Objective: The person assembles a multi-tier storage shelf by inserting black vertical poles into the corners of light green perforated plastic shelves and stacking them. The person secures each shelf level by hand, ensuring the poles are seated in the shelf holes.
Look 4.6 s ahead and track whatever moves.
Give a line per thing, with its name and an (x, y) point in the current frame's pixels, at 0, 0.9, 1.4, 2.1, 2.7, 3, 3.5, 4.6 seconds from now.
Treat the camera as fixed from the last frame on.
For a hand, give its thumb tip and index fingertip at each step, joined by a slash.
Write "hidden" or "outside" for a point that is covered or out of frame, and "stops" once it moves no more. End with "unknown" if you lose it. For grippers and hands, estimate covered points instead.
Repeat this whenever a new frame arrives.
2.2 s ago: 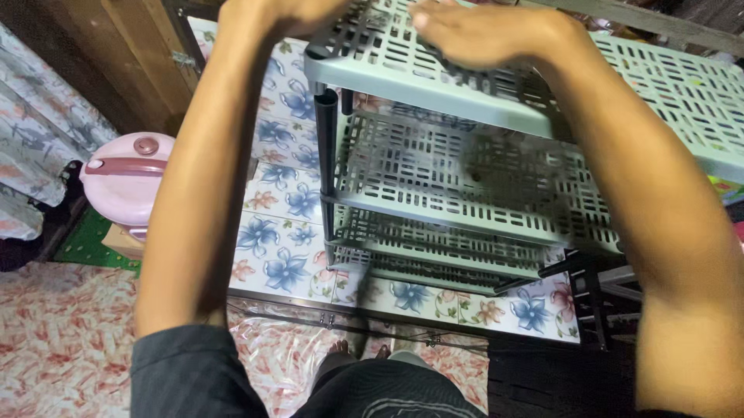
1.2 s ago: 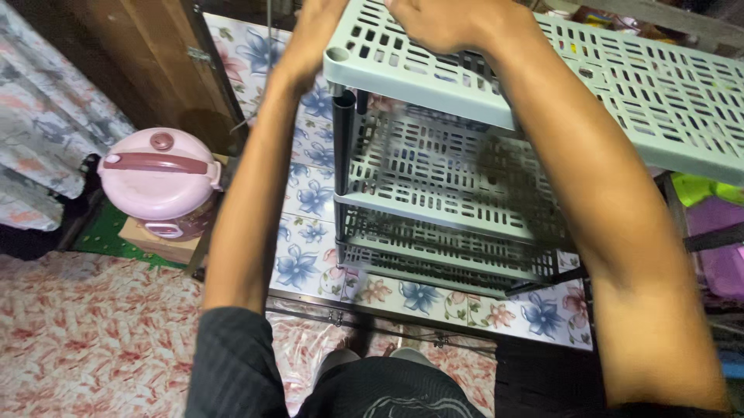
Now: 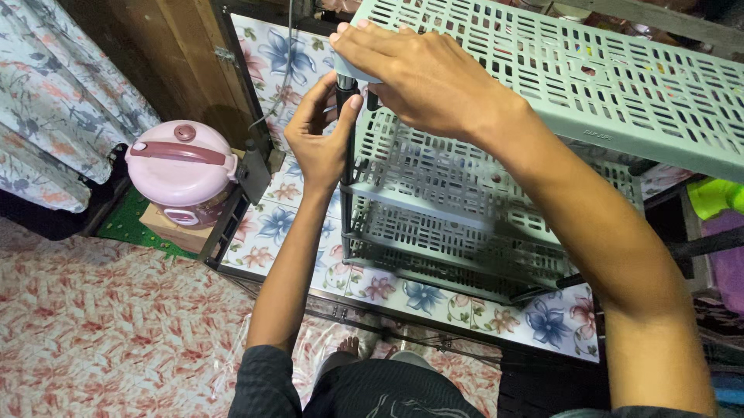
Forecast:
light green perforated shelf panel: (587, 71) (576, 68) (574, 65) (567, 69) (569, 70) (570, 68) (569, 67) (590, 73)
left hand: (356, 102)/(335, 72) (341, 107)/(343, 36) (346, 100)/(336, 25) (345, 96)/(333, 47) (351, 102)/(335, 55) (351, 98)/(335, 43) (338, 95)/(341, 45) (444, 117)/(439, 63)
right hand: (377, 92)/(338, 38) (384, 105)/(346, 51) (365, 105)/(348, 41) (362, 113)/(345, 46) (362, 118)/(347, 51) (364, 115)/(349, 43) (370, 118)/(356, 50) (453, 134)/(458, 67)

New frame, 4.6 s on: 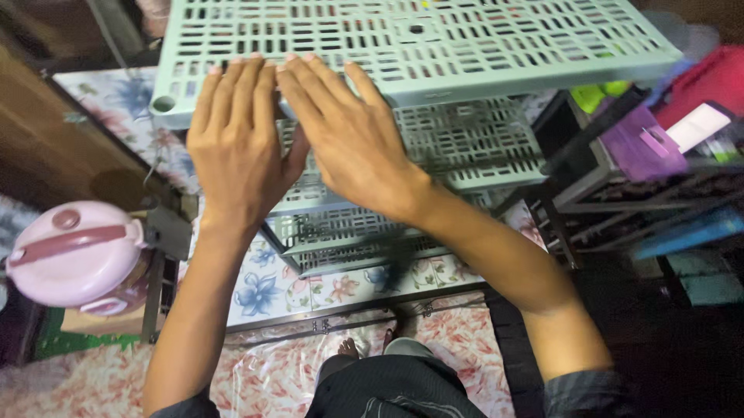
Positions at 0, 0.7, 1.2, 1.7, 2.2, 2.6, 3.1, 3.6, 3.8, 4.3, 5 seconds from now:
light green perforated shelf panel: (416, 29) (447, 21) (447, 21) (438, 24) (447, 27) (444, 34) (443, 32) (416, 37) (412, 41) (420, 46) (437, 48)
black pole: (593, 130) (593, 130) (593, 130) (593, 130) (593, 130) (592, 133) (590, 137) (588, 141) (589, 140) (596, 145) (605, 143)
left hand: (300, 122)/(266, 71) (377, 108)/(356, 57) (400, 87)/(415, 53) (475, 103)/(466, 44) (498, 110)/(505, 38) (513, 117)/(533, 41) (525, 119)/(557, 36) (603, 92)/(677, 45) (620, 83)/(686, 43) (657, 102)/(690, 60) (618, 106)/(670, 57)
right hand: (320, 135)/(285, 69) (408, 122)/(401, 54) (487, 108)/(484, 46) (515, 109)/(519, 43) (549, 108)/(552, 48) (567, 109)/(582, 46) (566, 110)/(598, 47) (643, 121)/(662, 101) (635, 123)/(656, 97) (633, 135)/(670, 94) (710, 127)/(705, 77)

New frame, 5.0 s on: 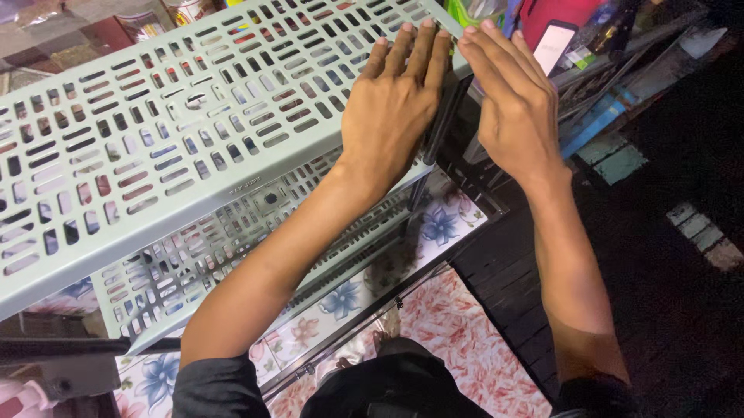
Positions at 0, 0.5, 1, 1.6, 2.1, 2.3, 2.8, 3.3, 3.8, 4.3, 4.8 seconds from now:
light green perforated shelf panel: (195, 101) (184, 106) (181, 99) (157, 114) (157, 108) (161, 103) (189, 92) (186, 85) (179, 89) (181, 94) (180, 101)
left hand: (416, 87)/(433, 26) (395, 93)/(396, 37) (397, 96)/(410, 37) (176, 158)/(160, 117) outside outside outside outside outside (80, 130)/(31, 88) (133, 125)/(88, 84)
right hand: (495, 83)/(465, 40) (482, 87)/(452, 47) (477, 90)/(446, 44) (416, 76)/(405, 39) (391, 41)/(380, 5) (388, 1)/outside outside outside (327, 3)/outside (283, 40)/outside (225, 88)/(229, 39)

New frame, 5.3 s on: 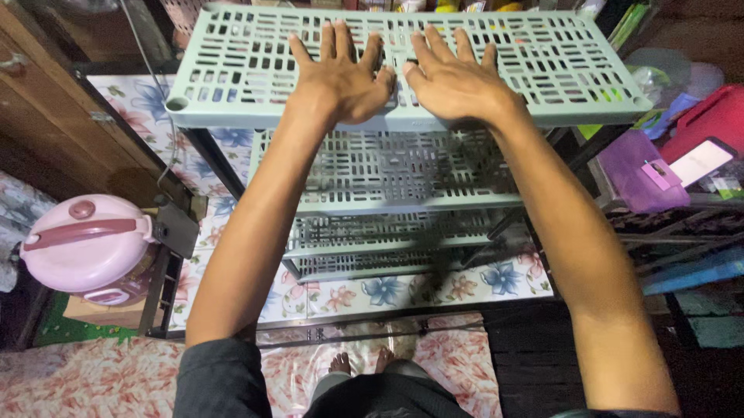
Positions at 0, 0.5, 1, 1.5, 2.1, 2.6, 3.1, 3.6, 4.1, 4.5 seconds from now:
left hand: (387, 69)/(371, 30) (383, 66)/(375, 32) (375, 116)/(364, 74) (373, 182)/(358, 148) (350, 189)/(340, 160) (322, 189)/(314, 157) (308, 185)/(300, 155) (303, 185)/(295, 154) (326, 183)/(308, 151) (486, 196)/(486, 162)
right hand: (409, 69)/(418, 32) (398, 68)/(395, 31) (397, 111)/(395, 74) (382, 186)/(385, 155) (394, 190)/(394, 159) (421, 187)/(423, 154) (446, 181)/(453, 147) (479, 176)/(481, 146) (490, 179)/(489, 158) (553, 185)/(561, 175)

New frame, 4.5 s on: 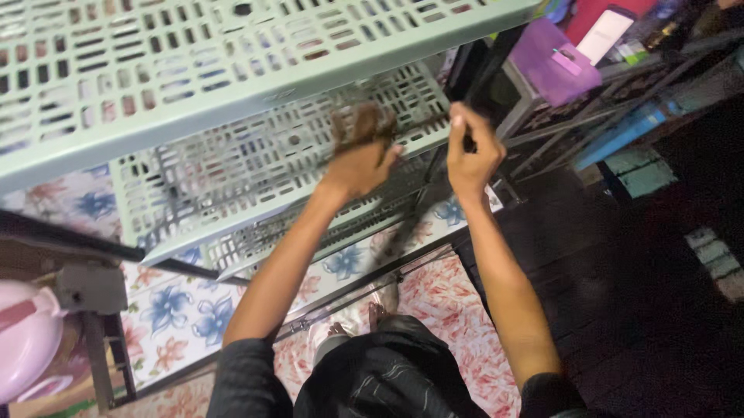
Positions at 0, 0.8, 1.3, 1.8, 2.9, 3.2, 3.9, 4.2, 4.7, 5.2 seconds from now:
black pole: (488, 72) (511, 69) (510, 75) (505, 83) (508, 81) (506, 86) (507, 88) (516, 82) (516, 86) (504, 89)
left hand: (398, 147)/(389, 112) (494, 110)/(486, 105) (497, 110)/(475, 89) (502, 110)/(491, 91) (490, 118)/(480, 97) (485, 128)/(473, 107) (489, 128)/(484, 110) (490, 128)/(483, 111) (493, 125)/(484, 114) (488, 130)/(478, 117)
right hand: (455, 117)/(459, 104) (567, 27)/(504, 42) (574, 4)/(522, 25) (521, 66)/(508, 54) (510, 66)/(516, 46) (518, 56)/(525, 41) (515, 70)/(525, 66) (508, 84)/(519, 74) (502, 93)/(511, 84) (493, 95)/(499, 85)

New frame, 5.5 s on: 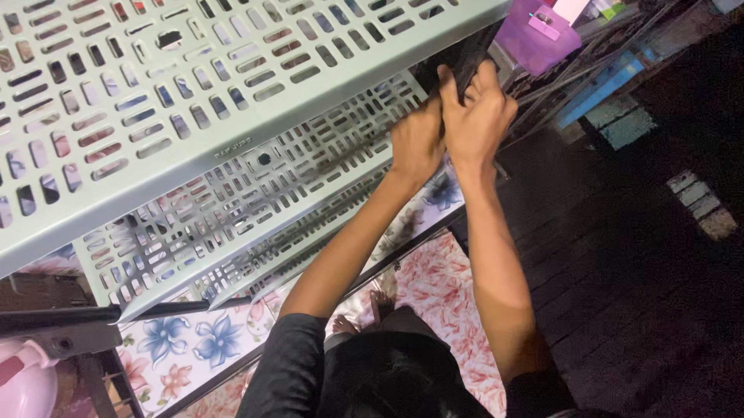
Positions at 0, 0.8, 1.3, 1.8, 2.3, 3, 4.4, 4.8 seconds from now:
black pole: (53, 318) (53, 318) (53, 318) (53, 318) (53, 318) (53, 318) outside outside
left hand: (449, 122)/(438, 95) (431, 130)/(434, 97) (370, 166)/(354, 123) (301, 199)/(266, 165) (260, 226)/(211, 198) (206, 279)/(154, 248) (43, 329)/(9, 320) (44, 328)/(13, 319)
right hand: (442, 73)/(454, 76) (434, 87)/(458, 66) (377, 143)/(380, 124) (315, 164)/(317, 137) (270, 181)/(269, 149) (212, 233)/(202, 198) outside outside

